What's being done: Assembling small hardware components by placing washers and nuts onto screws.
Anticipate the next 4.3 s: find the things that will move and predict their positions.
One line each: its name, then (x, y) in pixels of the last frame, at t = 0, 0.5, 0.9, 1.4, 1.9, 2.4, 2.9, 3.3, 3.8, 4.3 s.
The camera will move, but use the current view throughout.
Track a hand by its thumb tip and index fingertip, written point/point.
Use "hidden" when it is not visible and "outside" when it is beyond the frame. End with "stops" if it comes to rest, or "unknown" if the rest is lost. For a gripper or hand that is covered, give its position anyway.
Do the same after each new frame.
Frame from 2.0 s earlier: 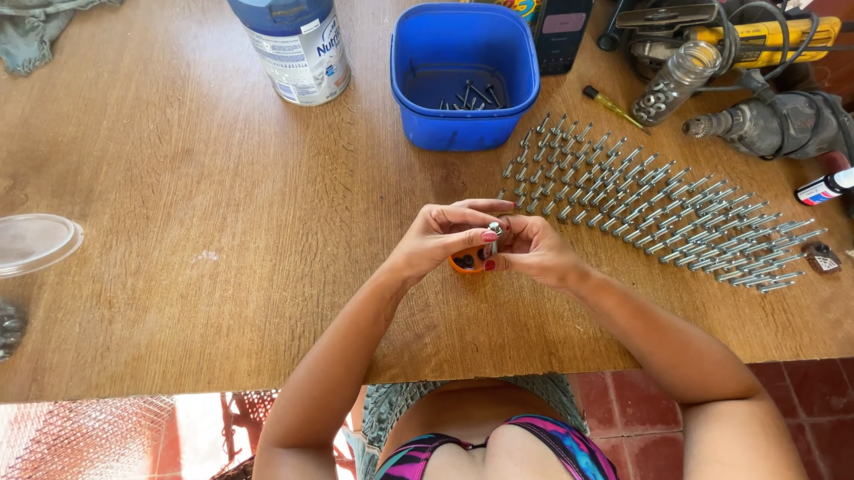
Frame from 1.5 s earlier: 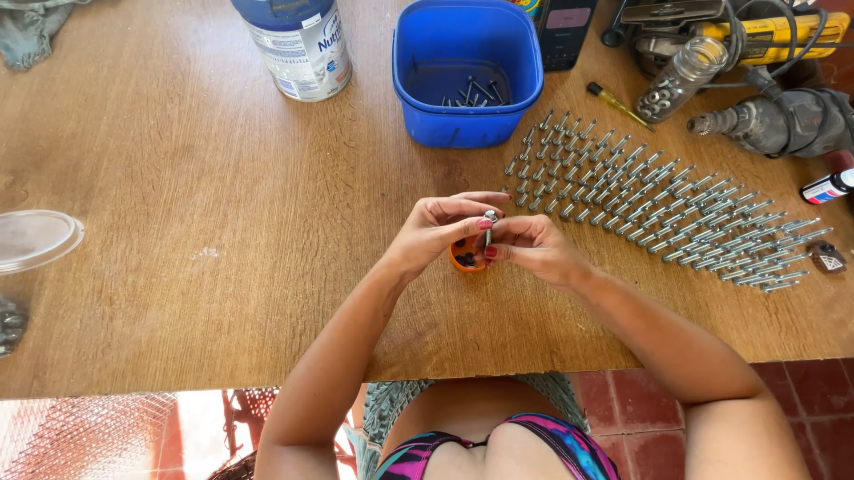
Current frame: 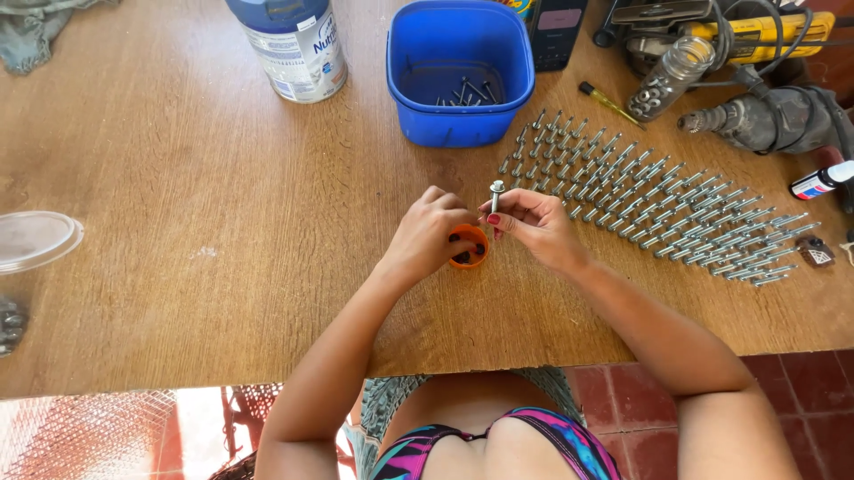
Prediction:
silver hex-head screw: (495, 197) (468, 94) (438, 100) hidden hidden hidden hidden hidden hidden hidden
clear lidded tub with many screws: (11, 315) (11, 315) (11, 315) (11, 315) (11, 315) (11, 315) (11, 315) (11, 315) (8, 299) (142, 256)
left hand: (471, 249)/(473, 226) (466, 248)/(467, 236) (455, 240)/(459, 247) (478, 237)/(478, 236) (494, 234)/(486, 235) (408, 276)/(406, 240) outside outside (61, 317)/(14, 337) (3, 335)/outside
right hand: (489, 216)/(484, 207) (470, 114)/(471, 100) (428, 91)/(440, 92) (80, 264)/(76, 257) (32, 332)/outside (155, 249)/(110, 249) (394, 247)/(381, 231) (259, 297)/(249, 283) (228, 302)/(224, 286) (221, 280)/(186, 255)

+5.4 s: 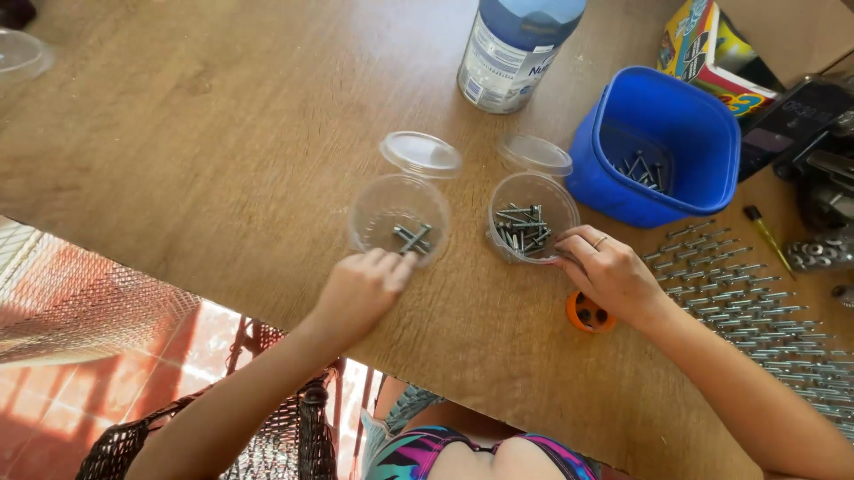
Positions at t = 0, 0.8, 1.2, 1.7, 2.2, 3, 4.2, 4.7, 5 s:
clear lidded tub with many screws: (531, 219) (548, 221) (548, 221) (548, 221) (548, 230) (555, 228) stops
clear lidded tub with a few screws: (399, 221) (436, 210) (436, 210) (436, 210) (436, 210) (458, 215) (474, 235) stops
clear lidded tub with black washers: hidden outside outside (283, 189) (356, 213) stops
left hand: (394, 277)/(410, 263) outside outside/(14, 137) (297, 244)/(304, 229) (380, 259)/(381, 249) (467, 266)/(480, 255) (545, 167)/(546, 152) (577, 193)/(582, 192) (577, 166)/(583, 176)
right hand: (553, 258)/(557, 253) (566, 271)/(570, 250) (583, 278)/(585, 268) (582, 269)/(576, 262) (585, 270)/(572, 271) (595, 278)/(601, 246) (549, 222)/(537, 215) (580, 174)/(591, 138) (600, 170)/(613, 145)

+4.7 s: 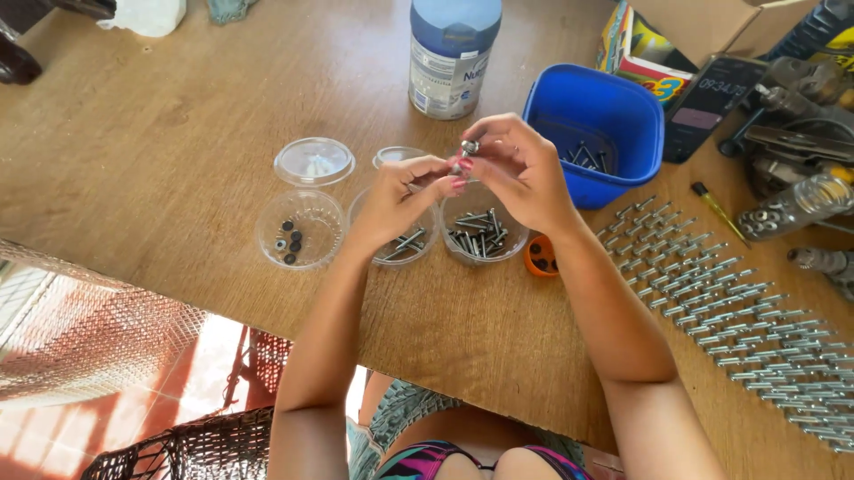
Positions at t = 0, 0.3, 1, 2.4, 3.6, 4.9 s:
silver screw with black washer: (464, 155) (471, 149) (507, 142) (534, 152) (535, 159) (534, 167)
left hand: (461, 179)/(469, 178) (454, 155)/(465, 164) (471, 140)/(470, 139) (499, 148)/(513, 155) (508, 157)/(521, 160) (503, 166)/(523, 167)
right hand: (462, 162)/(462, 131) (479, 157)/(484, 135) (516, 145)/(520, 131) (540, 161)/(545, 145) (568, 158)/(541, 165) (549, 168)/(549, 168)

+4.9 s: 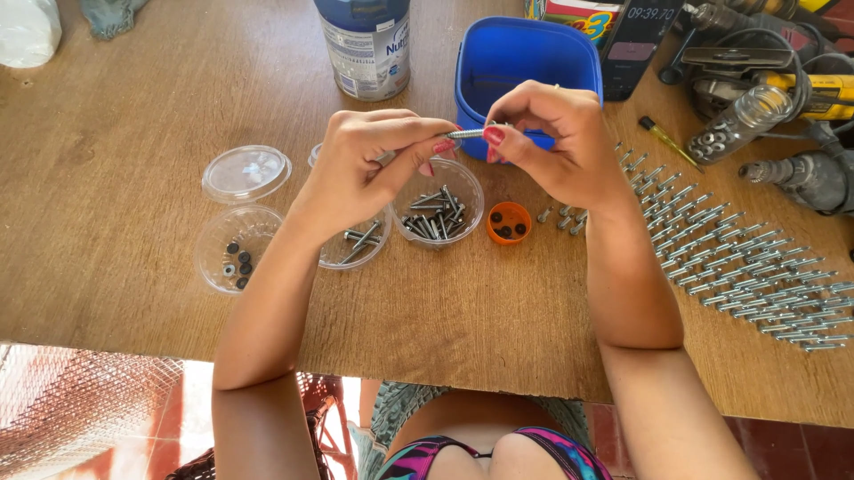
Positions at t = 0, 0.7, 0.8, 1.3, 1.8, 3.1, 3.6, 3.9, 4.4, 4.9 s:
silver screw with black washer: (472, 133) (467, 124) (467, 131) (453, 132) (442, 140) (453, 141) (454, 140) stops
left hand: (438, 139)/(461, 136) (432, 130)/(454, 121) (435, 136)/(457, 127) (470, 163)/(462, 94) (461, 149)/(451, 127) (458, 147)/(459, 130) (456, 147)/(459, 130) (458, 145)/(460, 132) stops
right hand: (489, 131)/(490, 131) (486, 121)/(482, 124) (490, 113)/(489, 150) (491, 114)/(487, 142) (471, 138)/(464, 134) (476, 131)/(469, 147) (463, 145)/(473, 126) (480, 127)/(475, 161) (471, 130)/(467, 121) (479, 117)/(476, 147)

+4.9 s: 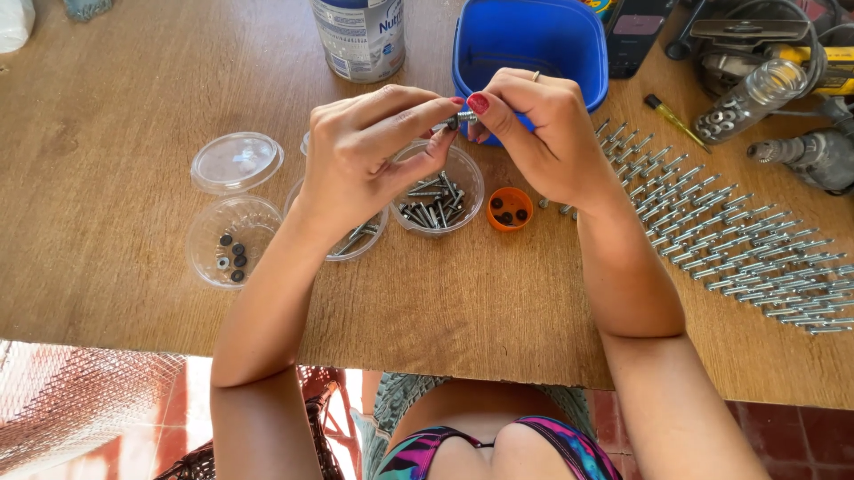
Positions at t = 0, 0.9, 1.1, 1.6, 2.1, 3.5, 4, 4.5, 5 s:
right hand: (476, 100)/(473, 132) (475, 110)/(467, 127) (468, 113)/(466, 111) (489, 97)/(462, 123) (465, 132)/(475, 111) (479, 96)/(477, 144) (463, 122)/(480, 99) (469, 110)/(459, 119) (491, 96)/(457, 84)

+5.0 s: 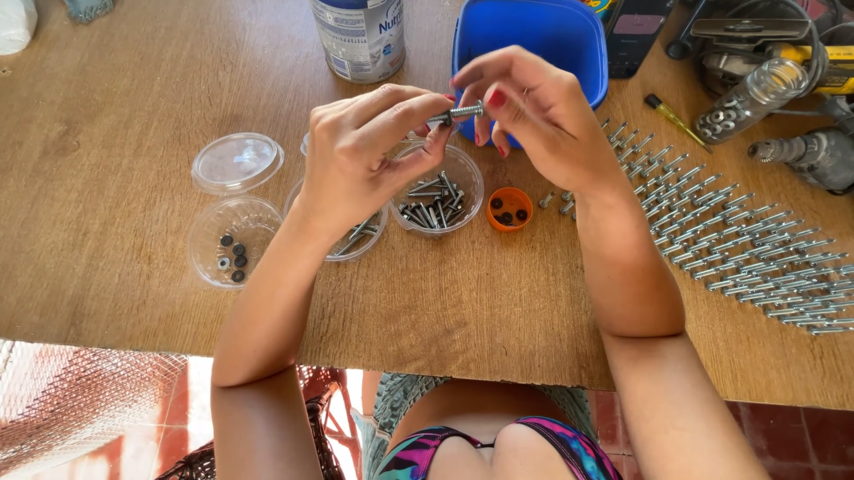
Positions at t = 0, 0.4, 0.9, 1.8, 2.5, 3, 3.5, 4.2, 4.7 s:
right hand: (488, 97)/(455, 85) (466, 110)/(462, 117) (479, 93)/(449, 108) (462, 109)/(446, 111) (464, 108)/(463, 89) (476, 92)/(475, 142) (464, 129)/(483, 89) (462, 99)/(465, 110) (483, 82)/(449, 119)

